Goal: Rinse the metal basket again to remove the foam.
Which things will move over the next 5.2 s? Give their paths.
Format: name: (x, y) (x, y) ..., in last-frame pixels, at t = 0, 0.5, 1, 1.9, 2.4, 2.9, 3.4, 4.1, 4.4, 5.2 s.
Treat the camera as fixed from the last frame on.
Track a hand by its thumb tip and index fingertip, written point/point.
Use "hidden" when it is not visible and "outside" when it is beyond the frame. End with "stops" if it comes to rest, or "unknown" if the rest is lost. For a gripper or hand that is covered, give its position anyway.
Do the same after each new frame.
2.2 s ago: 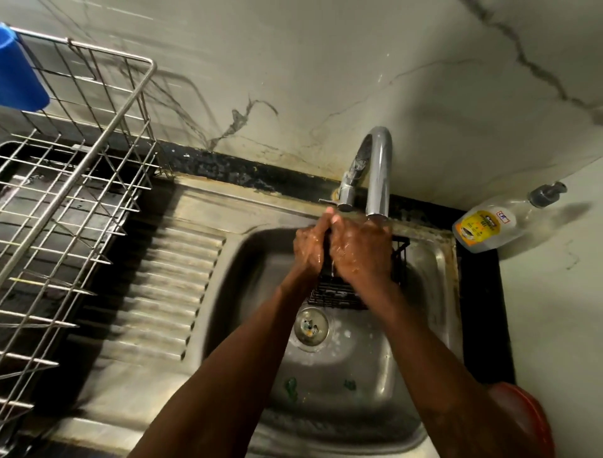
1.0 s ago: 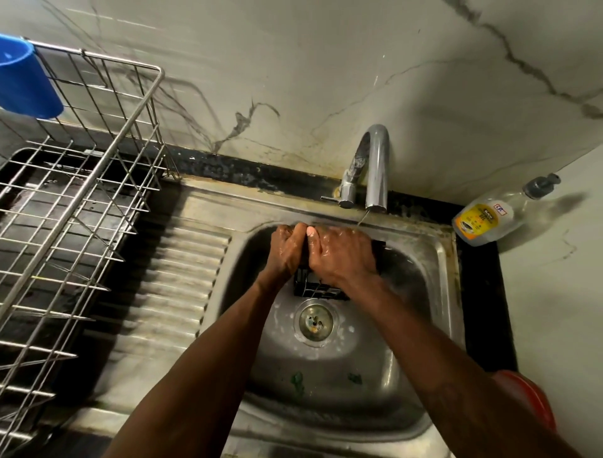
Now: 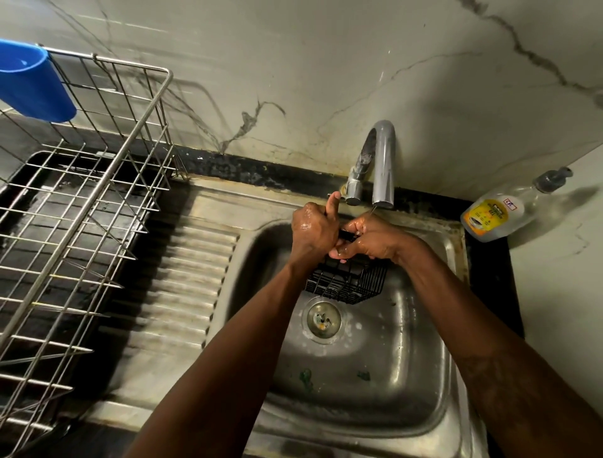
black metal wire basket: (345, 266) (326, 263) (333, 267) (340, 262) (334, 264) (332, 268) (335, 270) (333, 276) (333, 271) (336, 276)
left hand: (338, 191)/(330, 226) (295, 193)/(301, 214) (309, 192)/(301, 227) (317, 217)/(316, 226) (300, 224)/(299, 233) (294, 234)/(294, 243) (332, 233)/(319, 261) (301, 230)/(296, 250) (298, 221)/(300, 244) (308, 215)/(307, 234)
right hand: (332, 256)/(334, 250) (308, 224)/(319, 242) (345, 224)/(359, 252) (346, 216)/(341, 239) (373, 228)/(372, 260) (363, 236)/(373, 269) (351, 236)/(357, 263) (321, 256)/(326, 256) (324, 233)/(330, 251) (357, 244)/(371, 273)

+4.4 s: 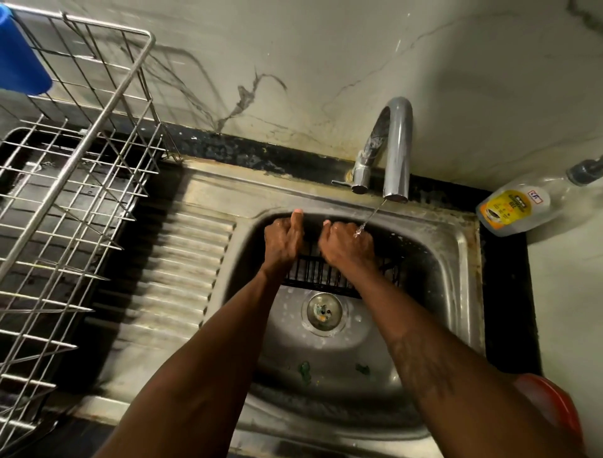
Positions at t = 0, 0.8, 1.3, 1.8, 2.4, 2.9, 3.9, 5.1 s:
black metal wire basket: (335, 264) (339, 270) (330, 261) (343, 249) (368, 259) (356, 258) (355, 263) (353, 258)
left hand: (300, 210)/(301, 234) (310, 203)/(309, 224) (338, 211)/(340, 236) (314, 193)/(329, 223) (333, 214)/(345, 228) (347, 203)/(345, 221) (340, 206)/(341, 225) (338, 210)/(337, 222)
right hand: (327, 223)/(333, 242) (362, 236)/(376, 268) (351, 196)/(358, 224) (335, 194)/(344, 216) (345, 238)/(350, 226) (365, 203)/(370, 214) (339, 236)/(356, 225) (354, 242)/(360, 219)

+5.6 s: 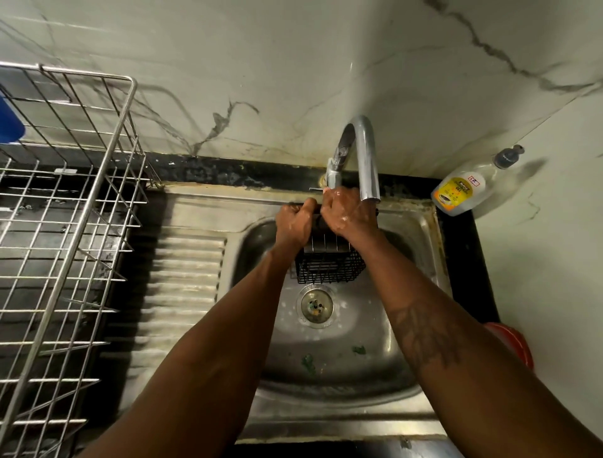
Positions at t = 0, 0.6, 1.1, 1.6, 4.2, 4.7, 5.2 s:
black metal wire basket: (330, 247) (328, 252) (325, 267) (318, 269) (313, 265) (320, 268) (325, 265)
left hand: (310, 204)/(316, 215) (313, 210)/(316, 223) (322, 193)/(313, 225) (266, 240)/(271, 261) (275, 231)/(266, 243) (276, 226)/(267, 254) (283, 221)/(274, 252)
right hand: (323, 192)/(330, 203) (327, 202)/(346, 227) (337, 185)/(341, 194) (298, 229)/(315, 222) (347, 241)/(358, 247) (331, 236)/(347, 243) (330, 219)/(346, 226)

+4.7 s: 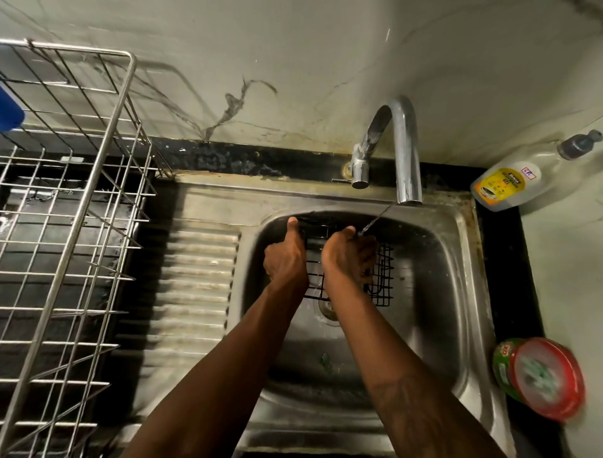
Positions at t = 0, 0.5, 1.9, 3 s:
left hand: (294, 220)/(283, 249) (301, 216)/(291, 248) (278, 226)/(277, 256) (308, 210)/(297, 241)
right hand: (354, 232)/(371, 239) (353, 213)/(371, 220) (357, 225)/(374, 239) (350, 218)/(367, 226)

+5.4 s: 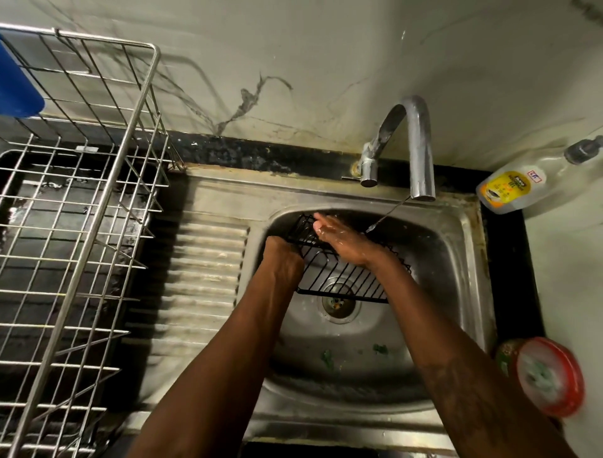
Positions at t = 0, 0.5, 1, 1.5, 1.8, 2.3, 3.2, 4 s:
black metal wire basket: (344, 264) (341, 259) (346, 255) (346, 255) (354, 275) (387, 255) (356, 248) (351, 254)
left hand: (294, 246)/(293, 247) (295, 211)/(291, 237) (302, 206)/(303, 231) (309, 197)/(312, 220) (355, 224)/(345, 239) (374, 202)/(366, 230) (375, 199)/(353, 222) (342, 198)/(331, 224)
right hand: (319, 223)/(317, 214) (369, 225)/(375, 237) (390, 226)/(385, 243) (346, 200)/(336, 194) (339, 196)/(338, 220) (393, 196)/(409, 215) (392, 193)/(376, 220) (385, 215)/(379, 240)

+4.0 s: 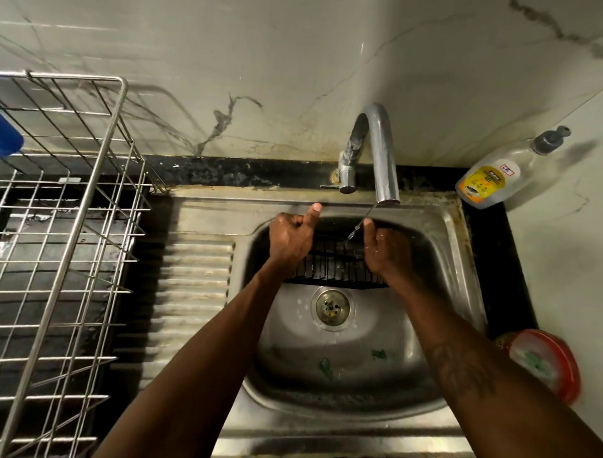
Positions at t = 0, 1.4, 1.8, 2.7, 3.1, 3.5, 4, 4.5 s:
black metal wire basket: (336, 261) (354, 252) (347, 252) (341, 251) (333, 261) (332, 255) (352, 268) (344, 249)
left hand: (322, 206)/(315, 233) (327, 205)/(325, 213) (321, 204)/(331, 211) (313, 208)/(315, 223) (298, 216)/(300, 228) (287, 213)/(291, 229) (301, 236)/(311, 240) (300, 244)/(299, 244)
right hand: (367, 219)/(365, 244) (368, 199)/(377, 224) (356, 197)/(369, 224) (370, 206)/(362, 238) (374, 219)/(373, 250) (336, 202)/(332, 225) (315, 218)/(339, 215) (338, 211)/(347, 223)

